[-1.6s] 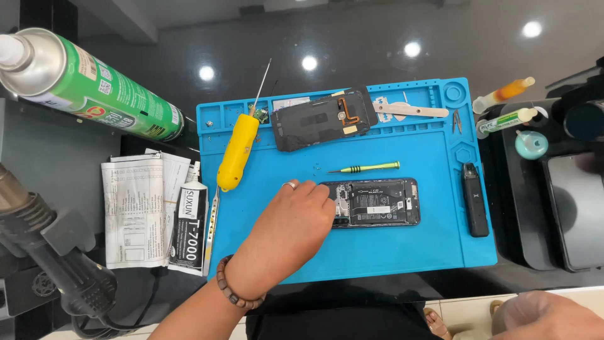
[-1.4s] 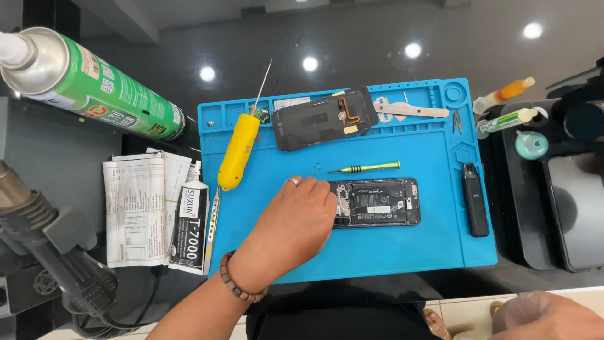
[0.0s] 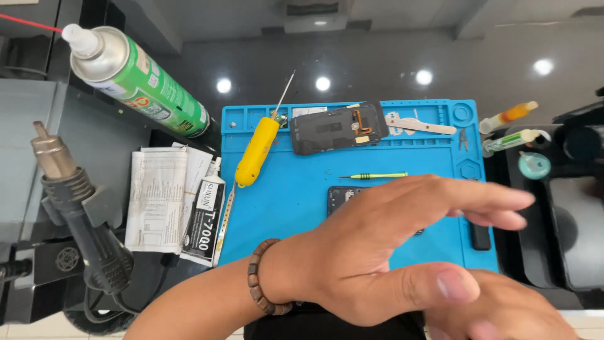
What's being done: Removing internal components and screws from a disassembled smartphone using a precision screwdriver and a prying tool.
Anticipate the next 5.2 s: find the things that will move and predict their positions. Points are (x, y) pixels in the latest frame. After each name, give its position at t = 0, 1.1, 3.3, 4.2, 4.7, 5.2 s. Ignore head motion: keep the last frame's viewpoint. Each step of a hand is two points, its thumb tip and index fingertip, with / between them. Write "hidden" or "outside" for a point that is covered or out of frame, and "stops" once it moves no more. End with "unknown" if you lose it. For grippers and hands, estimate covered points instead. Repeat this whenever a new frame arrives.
green precision screwdriver: (375, 177) (375, 177) (375, 177) (389, 160) (397, 153) (405, 164)
smartphone in a brown case: hidden (502, 191) (562, 198) stops
left hand: (458, 261)/(514, 193) (511, 121)/(558, 114) (359, 221)/(353, 171) (347, 172)/(355, 169) (343, 171)/(347, 160) (356, 197)/(352, 174)
right hand: outside/(459, 328) (479, 254)/(475, 182) (502, 261)/(507, 247) (404, 152)/(410, 161) (412, 146)/(414, 151) (402, 158)/(409, 153)

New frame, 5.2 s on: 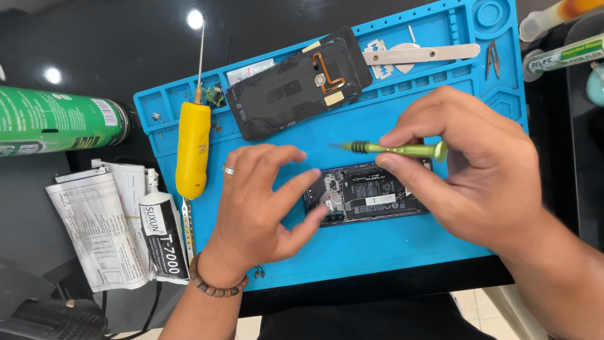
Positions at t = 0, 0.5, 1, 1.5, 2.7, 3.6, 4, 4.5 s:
green precision screwdriver: (392, 149) (364, 201) (361, 213) hidden hidden hidden hidden hidden
left hand: (326, 205)/(316, 175) (337, 230)/(326, 175) (336, 230)/(328, 179) (335, 229)/(327, 180) (344, 226)/(334, 239) (344, 236)/(353, 213) (341, 233)/(353, 211) (347, 232)/(349, 208)
right hand: (380, 151)/(392, 144) (346, 213)/(345, 186) (343, 216)/(349, 213) (340, 238)/(349, 227) (344, 256)/(352, 262) (352, 254)/(353, 252) (346, 253)/(361, 258) (353, 242)/(351, 244)

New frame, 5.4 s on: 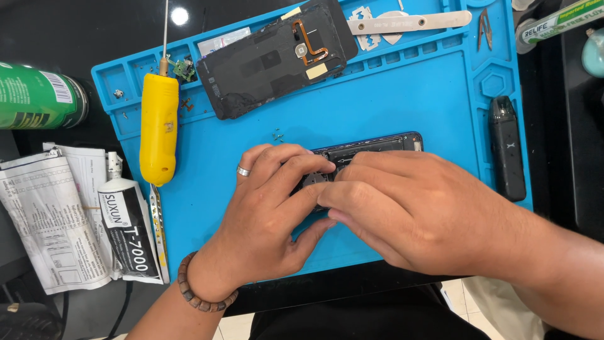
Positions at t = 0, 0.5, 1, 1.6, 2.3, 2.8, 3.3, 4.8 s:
left hand: (339, 215)/(333, 191) (339, 212)/(331, 191) (334, 209)/(331, 191) (331, 205)/(330, 188) (331, 207)/(328, 191) (323, 202)/(330, 189) (333, 209)/(332, 190) (330, 207)/(331, 193)
right hand: (334, 209)/(317, 191) (336, 208)/(318, 192) (329, 222)/(322, 197) (341, 209)/(330, 203) (339, 205)/(330, 201) (329, 228)/(322, 211) (327, 215)/(343, 203) (326, 229)/(327, 210)

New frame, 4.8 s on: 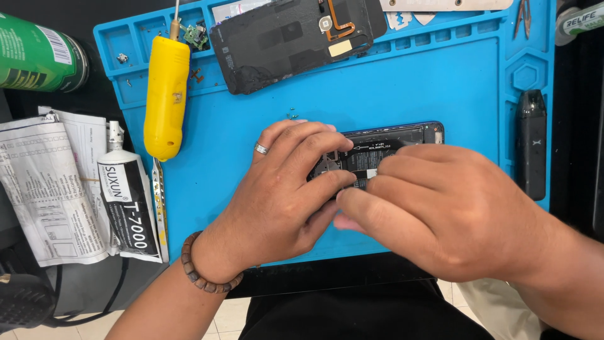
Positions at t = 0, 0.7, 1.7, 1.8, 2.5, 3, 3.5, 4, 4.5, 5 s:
green precision screwdriver: hidden hidden hidden hidden (374, 159) (373, 155) (372, 139) (369, 144) (357, 145) (358, 136)
left hand: (350, 193)/(350, 179) (358, 195)/(349, 185) (361, 197)/(365, 164) (361, 195)/(365, 163) (357, 196)/(347, 178) (353, 195)/(345, 176) (355, 194)/(344, 179) (354, 196)/(342, 177) (355, 194)/(336, 182) (355, 196)/(334, 183)
right hand: (348, 216)/(350, 196) (368, 204)/(340, 183) (375, 184)/(362, 173) (375, 182)/(364, 173) (355, 165)/(344, 105) (354, 164)/(342, 96) (356, 147)/(350, 94) (351, 167)/(349, 82) (348, 165)/(354, 102) (350, 159)/(353, 91)

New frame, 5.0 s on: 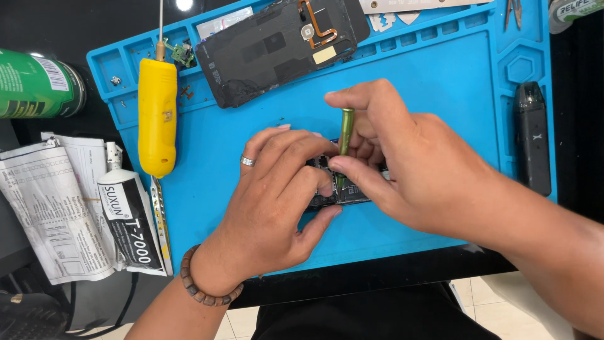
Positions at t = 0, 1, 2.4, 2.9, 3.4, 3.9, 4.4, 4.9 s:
green precision screwdriver: (344, 144) (362, 146) (359, 180) (356, 183) (360, 174) (361, 172) (361, 174) (373, 160)
left hand: (345, 205)/(322, 194) (343, 205)/(327, 194) (340, 206)/(329, 198) (340, 206)/(330, 198) (348, 203)/(335, 197) (347, 206)/(332, 200) (342, 207)/(331, 202) (343, 208)/(333, 195)
right hand: (339, 167)/(336, 100) (351, 164)/(368, 118) (349, 161)/(391, 161) (347, 165)/(394, 165) (350, 156)/(382, 158) (352, 157)/(383, 156) (352, 164)/(378, 162) (357, 176)/(362, 151)

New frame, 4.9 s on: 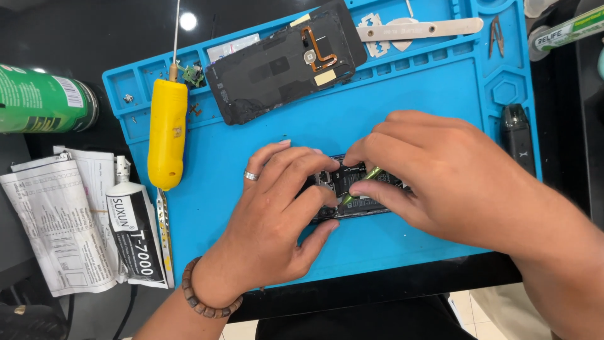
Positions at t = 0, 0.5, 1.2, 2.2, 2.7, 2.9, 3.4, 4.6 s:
green precision screwdriver: (369, 176) (362, 180) (339, 201) (342, 209) hidden hidden hidden (367, 185)
left hand: (341, 221)/(332, 208) (336, 220)/(323, 205) (334, 215)/(328, 198) (334, 215)/(329, 199) (331, 219)/(321, 208) (326, 217)/(323, 206) (331, 217)/(324, 206) (282, 152)/(286, 140)
right hand: (354, 190)/(359, 167) (349, 201)/(337, 175) (324, 221)/(331, 207) (324, 226)/(330, 208) (314, 234)/(347, 226) (335, 230)/(327, 220) (331, 223)/(345, 219) (352, 184)/(371, 177)

